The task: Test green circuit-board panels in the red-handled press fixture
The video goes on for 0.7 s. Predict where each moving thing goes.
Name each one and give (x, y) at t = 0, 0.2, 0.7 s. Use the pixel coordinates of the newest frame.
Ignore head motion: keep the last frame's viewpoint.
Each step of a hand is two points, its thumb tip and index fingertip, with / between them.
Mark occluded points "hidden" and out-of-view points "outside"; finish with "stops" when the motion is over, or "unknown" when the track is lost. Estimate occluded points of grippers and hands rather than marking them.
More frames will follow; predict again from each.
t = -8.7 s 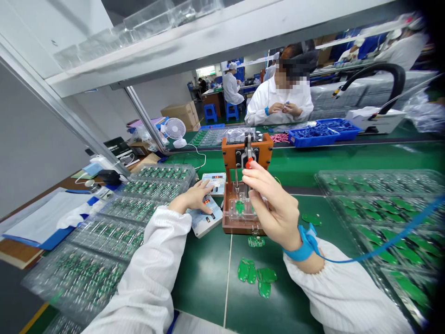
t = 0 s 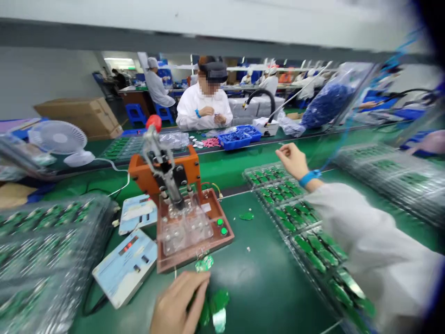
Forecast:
left hand: (204, 288)/(212, 281) (187, 287)/(193, 285) outside/(200, 319)
right hand: (277, 153)/(278, 153) (250, 205)/(254, 205) (220, 327)/(205, 316)

